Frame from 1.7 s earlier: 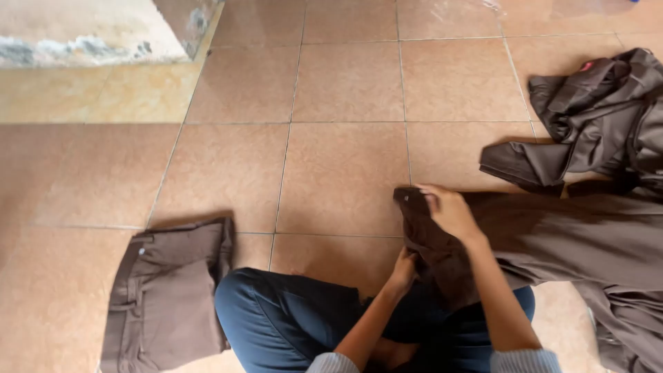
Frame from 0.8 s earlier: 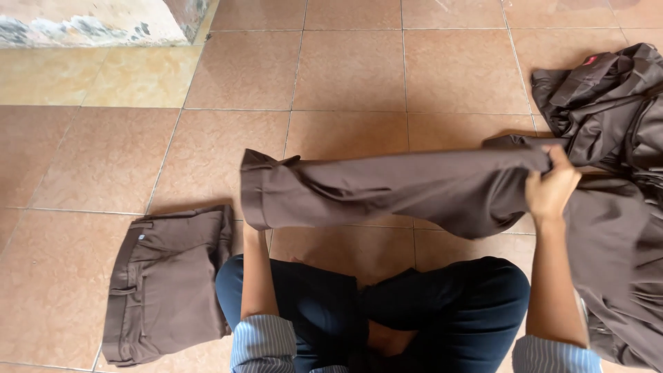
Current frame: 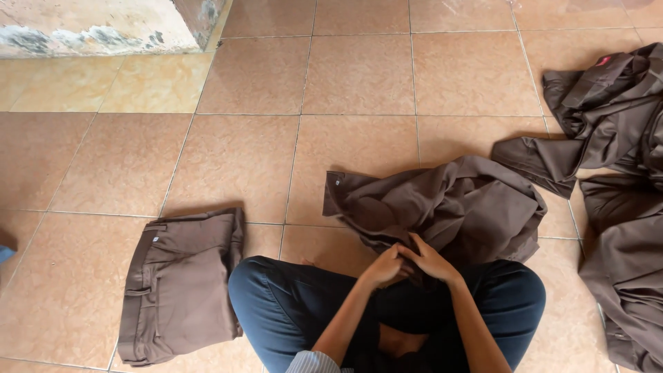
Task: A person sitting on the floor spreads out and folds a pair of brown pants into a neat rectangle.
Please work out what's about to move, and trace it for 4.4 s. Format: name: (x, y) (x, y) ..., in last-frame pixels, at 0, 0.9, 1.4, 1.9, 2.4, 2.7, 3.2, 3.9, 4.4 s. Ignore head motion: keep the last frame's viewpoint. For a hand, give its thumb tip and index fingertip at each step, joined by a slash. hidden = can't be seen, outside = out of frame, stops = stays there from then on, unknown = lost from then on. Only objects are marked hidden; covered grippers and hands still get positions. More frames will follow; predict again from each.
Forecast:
brown pants: (451, 207) (441, 234) (450, 228) (454, 213) (432, 205) (468, 200) (452, 215) (470, 215) (465, 216)
left hand: (402, 260)/(409, 250) (344, 206)/(350, 189) (361, 212)/(361, 217) (365, 217)/(361, 187) (344, 246)/(344, 214) (331, 209)/(331, 201) (353, 212)/(352, 208) (424, 169)/(405, 172) (425, 171)/(408, 160)
right hand: (400, 246)/(405, 235) (523, 230)/(518, 201) (545, 216)/(549, 191) (431, 237)/(402, 217) (476, 211)/(492, 205) (543, 196)/(568, 163) (519, 210)/(523, 196) (411, 185)/(416, 179) (406, 199)/(402, 187)

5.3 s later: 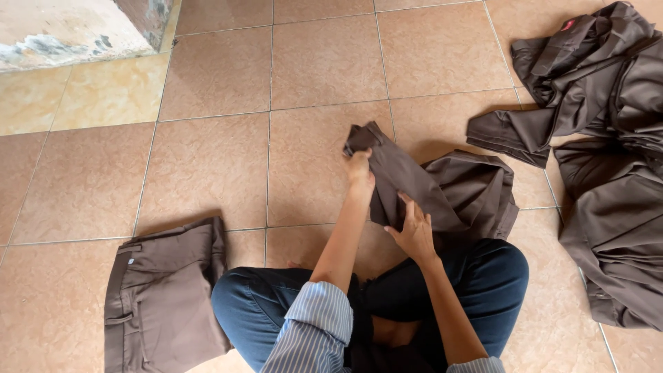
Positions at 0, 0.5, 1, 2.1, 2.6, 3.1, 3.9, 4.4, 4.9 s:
brown pants: (440, 197) (424, 140) (450, 88) (419, 198) (409, 181) (413, 188) (430, 182) (422, 182) (429, 181)
left hand: (376, 145)/(351, 142) (366, 60)/(352, 45) (249, 105)/(247, 89) (274, 207)/(265, 200) (260, 210)/(253, 204) (338, 196)/(330, 186) (346, 202)/(352, 193) (371, 222)/(378, 214) (396, 208)/(401, 204)
right hand: (389, 227)/(401, 194) (391, 192)/(436, 175) (573, 86)/(605, 63) (514, 223)/(525, 219) (540, 148)/(569, 121) (486, 203)/(480, 179) (610, 142)/(614, 144) (536, 186)/(543, 201) (544, 172)/(551, 178)

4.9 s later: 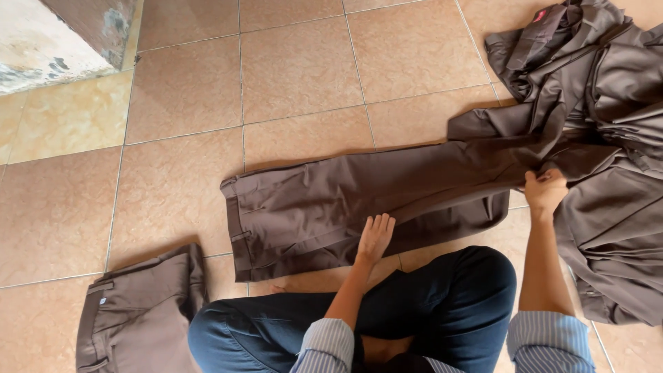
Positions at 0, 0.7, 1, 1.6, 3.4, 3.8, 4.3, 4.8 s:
brown pants: (414, 192) (410, 200) (402, 202) (399, 204) (381, 196) (379, 209) (361, 209) (339, 214)
left hand: (382, 225)/(387, 220) (364, 246)/(369, 241) (358, 247)/(358, 230) (341, 264)/(337, 263) (236, 245)/(242, 239) (277, 281)/(267, 272) (384, 222)/(389, 213) (371, 247)/(362, 206)
right hand: (531, 174)/(538, 180) (488, 244)/(481, 230) (475, 251)/(462, 231) (483, 237)/(476, 227) (478, 222)/(480, 217) (478, 223)/(473, 223) (430, 222)/(441, 184) (458, 214)/(471, 210)

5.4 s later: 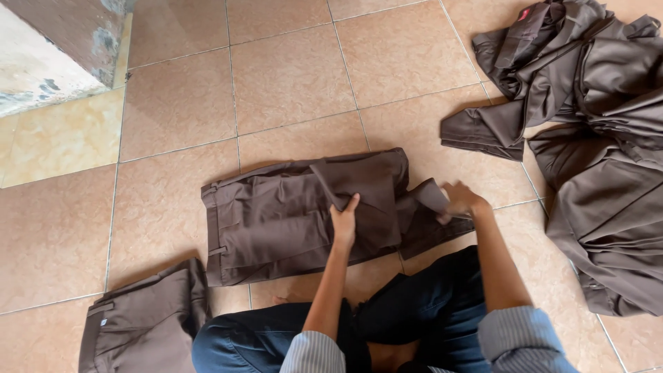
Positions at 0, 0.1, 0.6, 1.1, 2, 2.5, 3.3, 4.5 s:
brown pants: (331, 218) (331, 217) (406, 203) (405, 203) (395, 208) (402, 214) (399, 214) (404, 209)
left hand: (361, 198)/(350, 192) (353, 196)/(345, 192) (339, 189)/(333, 186) (509, 194)/(494, 166) (215, 270)/(202, 268) (202, 241)/(181, 232) (236, 209)/(228, 200) (202, 265)/(182, 272)
right hand: (434, 215)/(435, 190) (460, 229)/(459, 211) (597, 150)/(598, 148) (612, 121)/(619, 123) (533, 199)/(552, 198) (564, 198)/(574, 192) (482, 168)/(478, 163) (562, 215)/(595, 217)

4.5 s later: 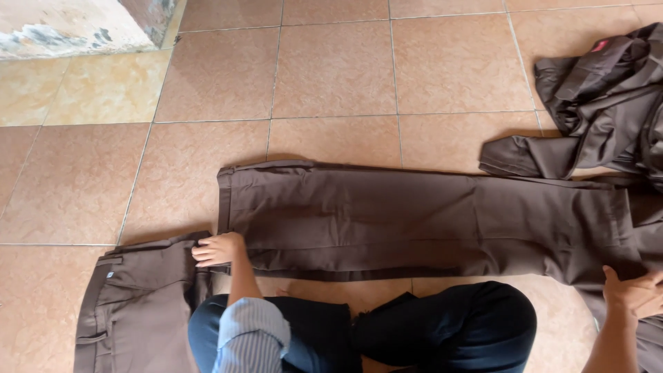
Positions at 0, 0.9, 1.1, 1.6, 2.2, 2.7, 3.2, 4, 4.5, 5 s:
left hand: (222, 239)/(203, 241) (273, 250)/(265, 252) (311, 255)/(301, 275) (351, 247)/(336, 257) (274, 238)/(273, 251) (250, 252)/(249, 266) (254, 234)/(244, 253) (233, 250)/(238, 266) (260, 220)/(249, 230) (321, 234)/(305, 211)
right hand: (613, 264)/(653, 274) (633, 248)/(644, 262) (603, 234)/(622, 231) (401, 258)/(402, 264) (451, 257)/(447, 265) (449, 271)/(442, 265) (469, 249)/(493, 263) (401, 170)/(409, 168) (359, 200)/(358, 192) (315, 225)/(310, 212)

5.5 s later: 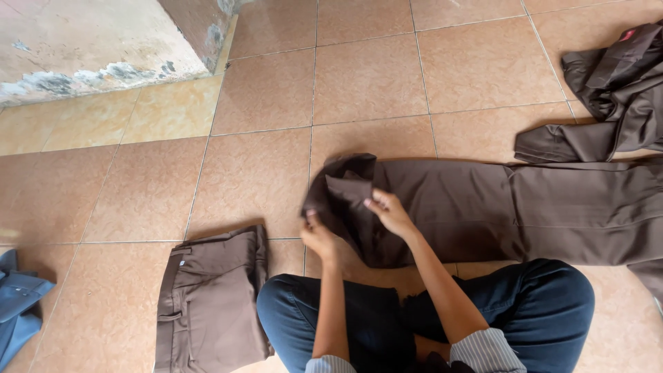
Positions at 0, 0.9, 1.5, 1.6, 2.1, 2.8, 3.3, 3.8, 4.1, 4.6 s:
brown pants: (482, 212) (471, 212) (465, 211) (461, 210) (462, 214) (453, 208) (439, 202) (406, 208) (405, 199) (391, 210)
left hand: (313, 211)/(310, 213) (300, 190)/(291, 194) (272, 197)/(266, 198) (263, 211)/(258, 214) (315, 230)/(303, 194) (375, 221)/(383, 192) (355, 220)/(356, 198) (362, 210)/(372, 191) (310, 199)/(316, 175) (391, 233)/(396, 204)
right hand: (367, 204)/(362, 200) (347, 224)/(344, 226) (359, 233)/(360, 232) (356, 232)/(357, 230) (349, 226)/(351, 227) (403, 220)/(404, 214) (430, 225)/(427, 219) (399, 237)/(398, 237) (424, 230)/(426, 225) (402, 228)/(402, 227)

